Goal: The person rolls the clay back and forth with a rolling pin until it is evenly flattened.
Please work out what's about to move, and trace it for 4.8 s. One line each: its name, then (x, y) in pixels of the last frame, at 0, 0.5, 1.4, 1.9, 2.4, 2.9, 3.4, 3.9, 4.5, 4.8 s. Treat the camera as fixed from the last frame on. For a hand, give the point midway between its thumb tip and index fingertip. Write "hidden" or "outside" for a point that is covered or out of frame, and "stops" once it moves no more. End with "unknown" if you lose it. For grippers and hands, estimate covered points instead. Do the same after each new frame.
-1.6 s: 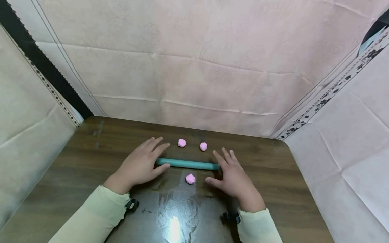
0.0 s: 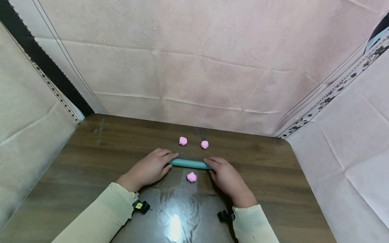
teal rolling pin: (190, 163) (190, 164) (190, 175) (190, 179) (189, 185) (189, 189) (189, 186) (190, 179) (189, 172) (190, 168)
left hand: (174, 161) (177, 162) (179, 174) (182, 179) (182, 187) (181, 196) (182, 187) (184, 173) (186, 153) (187, 147)
right hand: (205, 166) (204, 165) (204, 176) (196, 181) (196, 189) (196, 197) (196, 190) (196, 175) (197, 158) (198, 152)

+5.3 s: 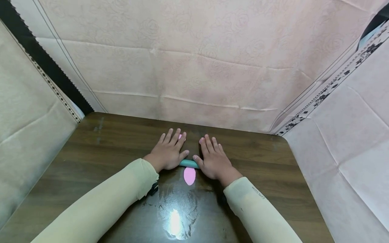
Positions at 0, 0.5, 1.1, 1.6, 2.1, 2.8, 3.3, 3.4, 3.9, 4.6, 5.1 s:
teal rolling pin: (188, 163) (188, 168) (187, 176) (187, 184) (186, 188) (186, 179) (187, 175) (187, 175) (188, 172) (187, 170) (188, 167)
left hand: (186, 142) (186, 151) (183, 170) (181, 186) (179, 196) (183, 174) unknown
right hand: (196, 147) (195, 156) (192, 176) (191, 191) (191, 200) (192, 179) (192, 170) (192, 169) (192, 163) (193, 155) (194, 151)

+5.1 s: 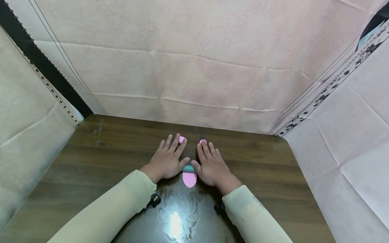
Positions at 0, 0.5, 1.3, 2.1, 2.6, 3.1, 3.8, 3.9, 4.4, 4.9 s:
teal rolling pin: (188, 169) (188, 169) (188, 169) (190, 173) (188, 178) (186, 184) (186, 189) (186, 189) (186, 185) (187, 179)

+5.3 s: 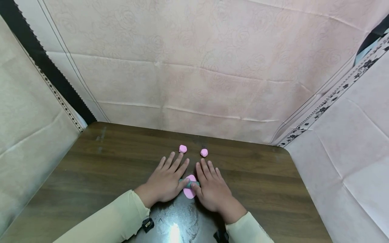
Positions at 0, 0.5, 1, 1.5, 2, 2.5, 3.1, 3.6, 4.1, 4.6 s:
teal rolling pin: (190, 184) (189, 182) (190, 178) (189, 180) (189, 181) (188, 184) (187, 188) (187, 196) (187, 201) (187, 203)
left hand: (188, 169) (187, 162) (187, 156) unknown
right hand: (193, 173) (193, 166) (194, 161) unknown

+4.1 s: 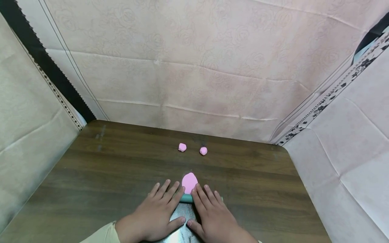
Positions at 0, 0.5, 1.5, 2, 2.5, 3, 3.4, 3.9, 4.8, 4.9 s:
teal rolling pin: (187, 198) (187, 201) (187, 184) (188, 179) (189, 176) (189, 175) (189, 174) (188, 172) (187, 180) (188, 181)

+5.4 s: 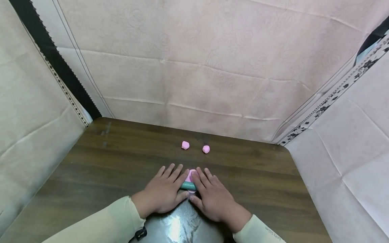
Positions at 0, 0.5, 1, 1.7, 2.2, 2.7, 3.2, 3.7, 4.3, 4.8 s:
teal rolling pin: (188, 186) (187, 193) (187, 188) (188, 179) (190, 175) (190, 172) (191, 169) (191, 168) (191, 174) (190, 179)
left hand: (188, 182) (186, 196) (187, 185) (189, 170) (190, 158) unknown
right hand: (190, 184) (188, 198) (188, 187) (191, 170) (193, 159) unknown

